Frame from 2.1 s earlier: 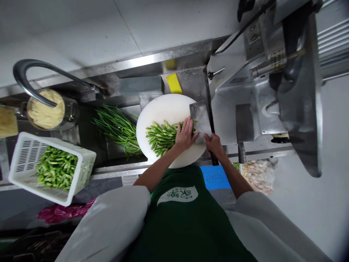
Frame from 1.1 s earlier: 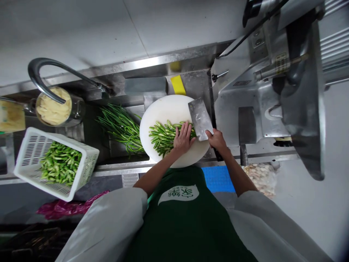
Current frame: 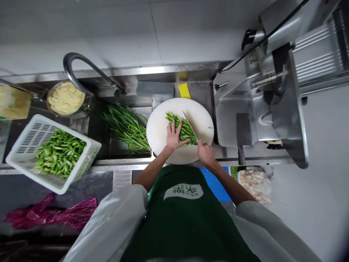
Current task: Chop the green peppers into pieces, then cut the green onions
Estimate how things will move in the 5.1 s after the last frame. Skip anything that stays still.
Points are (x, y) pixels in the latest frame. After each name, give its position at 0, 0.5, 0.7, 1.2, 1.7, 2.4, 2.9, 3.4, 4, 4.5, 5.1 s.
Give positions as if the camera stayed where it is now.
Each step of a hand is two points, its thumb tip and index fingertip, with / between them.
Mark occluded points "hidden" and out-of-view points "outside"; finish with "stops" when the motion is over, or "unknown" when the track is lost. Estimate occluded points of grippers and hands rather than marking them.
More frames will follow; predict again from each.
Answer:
steel cleaver with black handle: (193, 130) (207, 140) (192, 137) (193, 138) (77, 148) (162, 152) (207, 160) (194, 137) (137, 131) (104, 139) (174, 137)
large pile of chopped green peppers: (181, 129) (182, 129) (180, 126) (184, 128) (63, 144) hidden hidden hidden hidden hidden hidden
small pile of chopped green peppers: hidden hidden hidden hidden (167, 121) (167, 121) (182, 123) (185, 129) (129, 127) hidden hidden
left hand: (188, 139)/(179, 123) (194, 143)/(186, 130) (197, 142)/(190, 130) (195, 145)/(192, 131) (78, 149)/(64, 141) (90, 131)/(96, 126) (187, 121)/(188, 113) (188, 139)/(186, 124) (139, 131)/(133, 122) (58, 147)/(51, 143) (147, 132)/(147, 130)
right hand: (203, 146)/(201, 143) (208, 148)/(208, 150) (193, 150)/(191, 150) (187, 152)/(186, 152) (79, 163)/(84, 162) (157, 162)/(164, 168) (202, 166)/(202, 174) (195, 147)/(196, 150) (139, 147)/(140, 145) (110, 150)/(115, 152) (171, 146)/(177, 152)

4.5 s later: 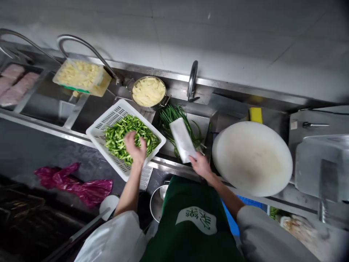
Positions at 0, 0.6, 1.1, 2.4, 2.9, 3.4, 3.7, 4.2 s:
steel cleaver with black handle: (184, 143) (252, 163) (251, 163) (251, 163) (251, 163) (266, 166) (291, 178) (289, 183)
bunch of long green peppers: hidden hidden hidden hidden (189, 152) (213, 137) (242, 154) (248, 157)
left hand: (145, 138)/(140, 133) (201, 142)/(200, 140) unknown
right hand: (190, 157)/(192, 160) (248, 173)/(254, 182) (247, 172)/(255, 182) (247, 173)/(254, 180) (248, 173)/(252, 179) (267, 177)/(266, 179) (293, 193)/(289, 193) (291, 196)/(286, 196)

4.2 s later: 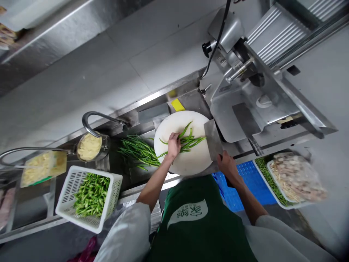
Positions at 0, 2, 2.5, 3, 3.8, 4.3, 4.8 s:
left hand: (179, 139)/(183, 134) (117, 150)/(127, 151) (175, 138)/(174, 138) (188, 144)/(189, 144) (182, 144)/(182, 141) (183, 155)/(184, 155) (178, 144)/(178, 143)

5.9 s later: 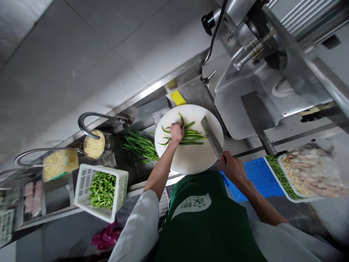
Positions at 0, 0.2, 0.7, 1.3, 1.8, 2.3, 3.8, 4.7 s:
steel cleaver with black handle: (213, 140) (213, 140) (219, 138) (220, 139) (219, 140) (227, 136) (229, 131) (194, 141)
bunch of long green peppers: (187, 136) (187, 135) (188, 138) (182, 148) (182, 148) (187, 139) stops
single curved green pepper: (182, 119) (186, 115) (192, 121) (180, 126) (157, 133) stops
left hand: (182, 127)/(183, 125) (181, 123)/(184, 120) (193, 133)/(191, 124) (175, 139)/(177, 134) (162, 142)/(158, 139) (193, 150)/(192, 135) (190, 156)/(178, 145) (183, 145)/(173, 137)
right hand: (223, 157)/(223, 158) (223, 157)/(223, 158) (228, 156)/(228, 157) (228, 155)/(228, 157) (228, 155)/(228, 157) (233, 152)/(235, 152) (237, 147)/(240, 148) (198, 148)/(204, 152)

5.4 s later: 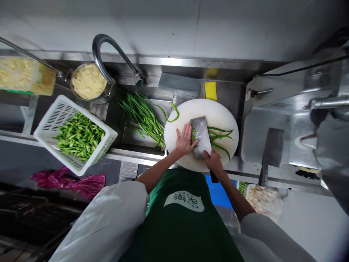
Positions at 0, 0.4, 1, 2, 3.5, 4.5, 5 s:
steel cleaver with black handle: (202, 141) (198, 137) (212, 142) (221, 142) (224, 140) (221, 143) (213, 136)
right hand: (203, 150)/(205, 153) (199, 148)/(201, 151) (212, 151)/(213, 156) (222, 152)/(222, 157) (223, 150)/(223, 153) (223, 155)/(222, 159) (213, 149)/(214, 151)

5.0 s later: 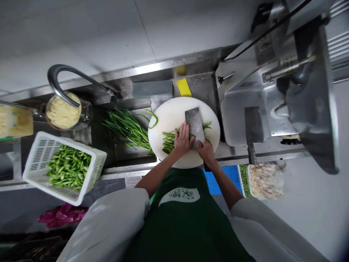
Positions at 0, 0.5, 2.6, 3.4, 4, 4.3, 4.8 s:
steel cleaver with black handle: (196, 131) (193, 125) hidden (209, 135) (201, 127) (205, 129) (217, 135)
left hand: (194, 137)/(189, 125) (191, 138)/(187, 126) (195, 136)/(196, 128) (200, 134)/(195, 121) (198, 135)/(195, 122) (194, 138)/(193, 126) (198, 135)/(200, 127)

